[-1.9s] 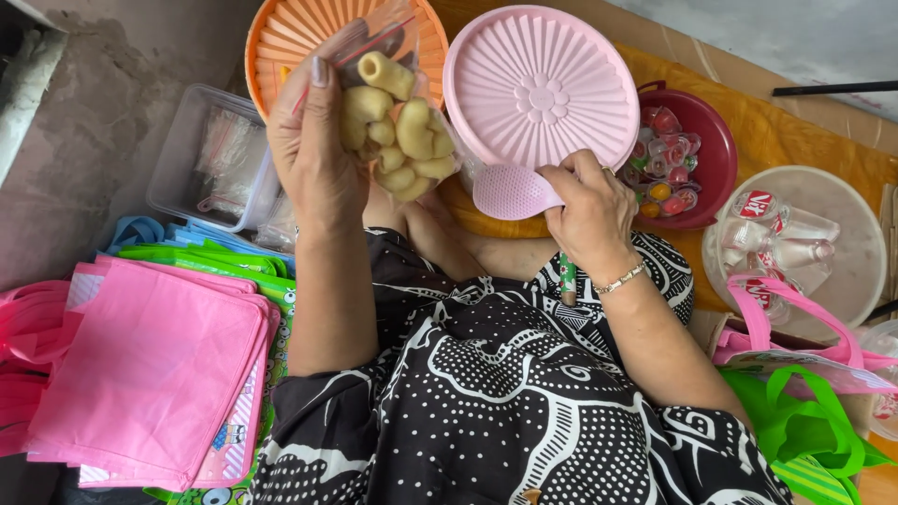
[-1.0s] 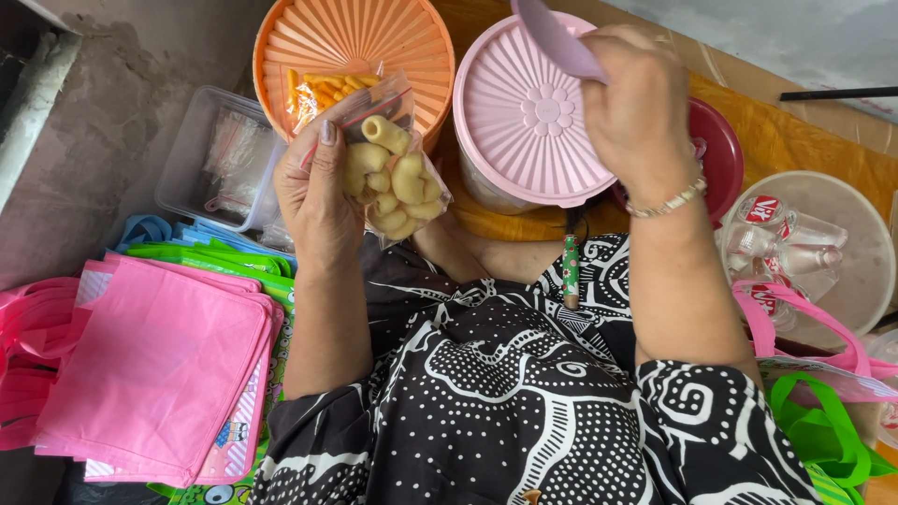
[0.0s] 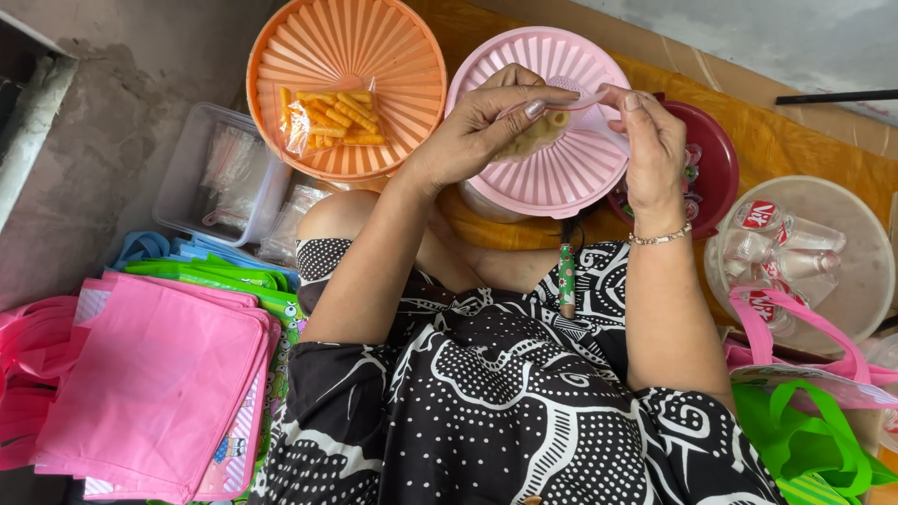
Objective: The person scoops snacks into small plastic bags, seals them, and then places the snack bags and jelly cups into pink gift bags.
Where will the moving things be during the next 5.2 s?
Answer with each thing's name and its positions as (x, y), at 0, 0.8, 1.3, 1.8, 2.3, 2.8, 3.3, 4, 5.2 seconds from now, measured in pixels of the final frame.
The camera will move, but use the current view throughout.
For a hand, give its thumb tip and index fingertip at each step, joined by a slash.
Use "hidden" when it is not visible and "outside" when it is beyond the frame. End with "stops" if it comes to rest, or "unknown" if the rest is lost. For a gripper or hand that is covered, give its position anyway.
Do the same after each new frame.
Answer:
clear zip bag of macaroni snacks: (536, 129) (551, 169) (561, 201) (557, 210) (549, 216) (557, 218) (554, 207) (560, 224) (525, 220)
left hand: (535, 110)/(574, 98) (549, 154)/(544, 151) (562, 179)/(555, 178) (555, 183)/(551, 183) (553, 186)/(552, 187) (567, 195)/(561, 194) (554, 185)/(544, 190) (565, 210)/(544, 210) (507, 202)/(497, 209)
right hand: (630, 99)/(603, 95) (570, 158)/(579, 150) (568, 182)/(577, 175) (566, 185)/(569, 181) (565, 184)/(574, 181) (574, 185)/(581, 190) (589, 180)/(599, 184) (586, 197)/(597, 207) (573, 189)/(578, 191)

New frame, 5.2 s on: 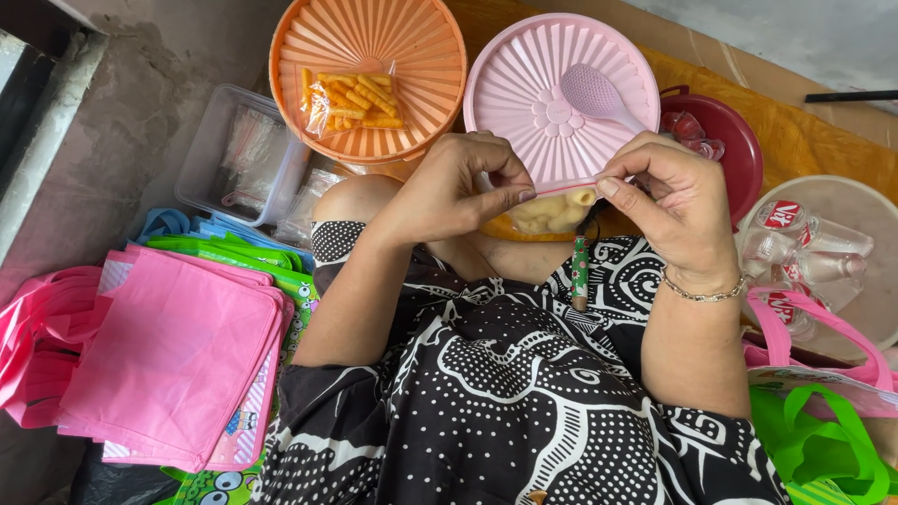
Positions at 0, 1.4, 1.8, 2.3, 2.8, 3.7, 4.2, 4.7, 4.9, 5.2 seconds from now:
clear zip bag of macaroni snacks: (553, 209) (400, 51) stops
pale pink plastic rice scoop: (609, 105) (609, 105) (609, 105) (609, 105) (609, 105) (609, 105) (609, 105) (609, 105) (634, 39) (790, 63)
pink LOL Surprise gift bag: (171, 356) (171, 356) (171, 356) (171, 356) (156, 340) (361, 264) (491, 240) (553, 167) (565, 135) (673, 60)
left hand: (532, 191)/(521, 199) (347, 235)/(347, 237) (311, 191)/(323, 164) (233, 290)/(188, 297) (243, 299)/(240, 297) (452, 307)/(429, 318) (439, 253)/(352, 193) (451, 196)/(447, 197) (465, 140)/(484, 92) (520, 27)/(511, 16)
right hand: (600, 181)/(605, 183) (572, 237)/(563, 221) (565, 235)/(557, 223) (532, 238)/(525, 227) (510, 245)/(503, 234) (574, 244)/(483, 222) (575, 239)/(567, 224) (723, 59)/(692, 56) (673, 95)/(694, 76) (755, 87)/(752, 89)

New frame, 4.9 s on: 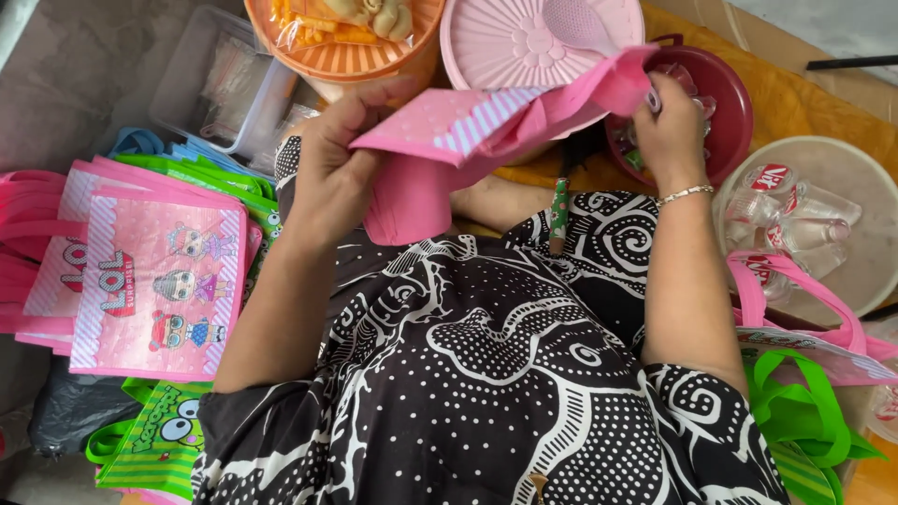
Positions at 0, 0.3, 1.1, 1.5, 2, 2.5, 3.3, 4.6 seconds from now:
pale pink plastic rice scoop: (598, 39) (745, 73) (759, 102) stops
pink LOL Surprise gift bag: (470, 137) (582, 63) (603, 65) (590, 95) (593, 114) (596, 116) (604, 101) (621, 90)
feather duster with green floral handle: (561, 189) (561, 189) (650, 207) (877, 111) (847, 157) (812, 167) (790, 178) (757, 203)
left hand: (389, 135)/(408, 86) (446, 21)/(438, 9) (545, 141)/(503, 60) (555, 190)/(549, 153) (560, 236)/(550, 179) (556, 226)/(550, 196) (556, 167)/(547, 169) (601, 226)/(568, 191)
right hand: (639, 100)/(660, 81) (722, 97)/(719, 98) (626, 223)/(642, 201) (780, 264)/(790, 257) (833, 261)/(817, 286) (801, 272)/(781, 294) (751, 308)/(760, 315) (760, 316)/(761, 307)

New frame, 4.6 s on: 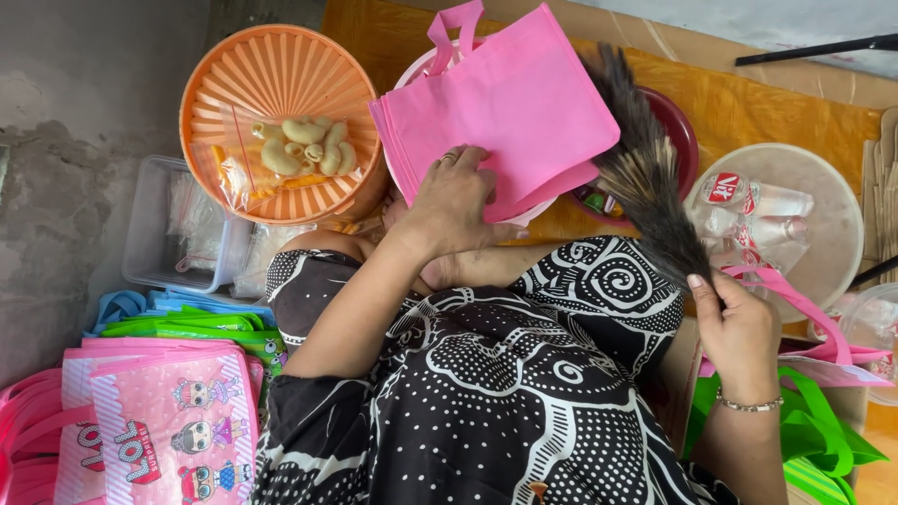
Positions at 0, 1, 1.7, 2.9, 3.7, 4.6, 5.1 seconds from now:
pink LOL Surprise gift bag: (494, 115) (436, 142) (444, 143) (464, 92) (463, 74) (479, 100) (538, 106)
feather duster with green floral handle: (651, 189) (544, 195) (669, 129) (713, 153) (649, 169) (567, 225) (749, 142)
left hand: (522, 237)/(486, 207) (476, 155)/(482, 141) (553, 220)/(494, 124) (348, 148)/(297, 126) (507, 148)/(491, 154) (473, 165)/(488, 139) (482, 175)/(501, 175)
right hand: (696, 282)/(697, 272) (623, 281)/(618, 270) (693, 222)/(694, 210) (726, 264)/(731, 248) (688, 277)/(694, 260) (652, 301)/(649, 289) (699, 245)/(699, 250)

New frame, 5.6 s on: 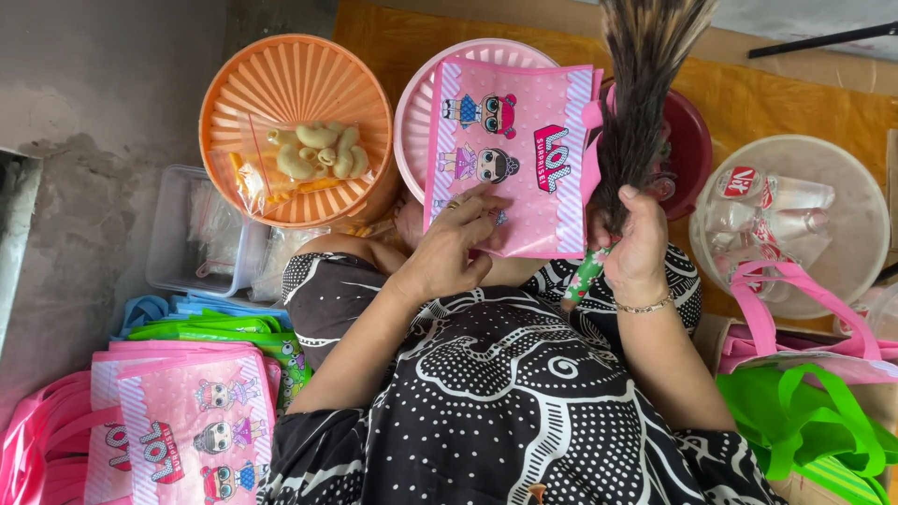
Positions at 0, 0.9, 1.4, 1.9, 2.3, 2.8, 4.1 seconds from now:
pink LOL Surprise gift bag: (512, 157) (498, 168) (509, 163) (509, 146) (525, 170) (519, 175) (473, 205)
feather duster with green floral handle: (634, 112) (613, 112) (668, 114) (797, 174) (641, 99) (790, 117) (691, 288)
left hand: (488, 248)/(494, 246) (479, 199)/(489, 188) (441, 194)/(467, 188) (460, 189)/(495, 151) (497, 231)/(544, 206) (501, 262)/(528, 207) (418, 197)/(429, 179)
right hand: (623, 183)/(607, 203) (569, 200)/(573, 217) (614, 206)/(616, 212) (692, 219)/(699, 218) (591, 174)/(607, 149) (727, 177)/(709, 143) (811, 388)/(807, 378)

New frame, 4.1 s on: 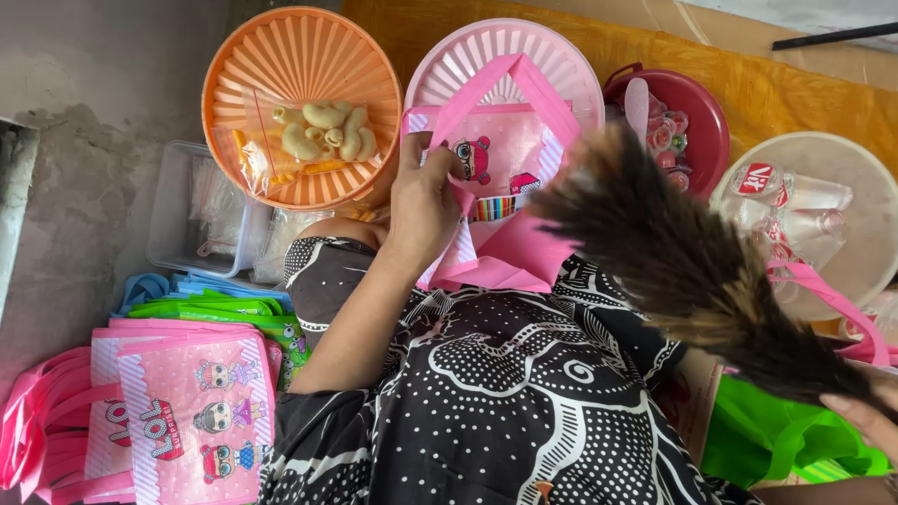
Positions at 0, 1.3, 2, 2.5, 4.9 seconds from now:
pink LOL Surprise gift bag: (494, 194) (544, 75) outside outside hidden
feather duster with green floral handle: (702, 288) (583, 273) (732, 195) (691, 194) (600, 295)
left hand: (438, 183)/(450, 165) (489, 104)/(499, 90) (673, 72)/(697, 26) outside unknown
right hand: (818, 393)/(815, 383) (706, 334)/(744, 360) (706, 205)/(693, 235) (697, 190)/(701, 197) (614, 183)/(618, 175)

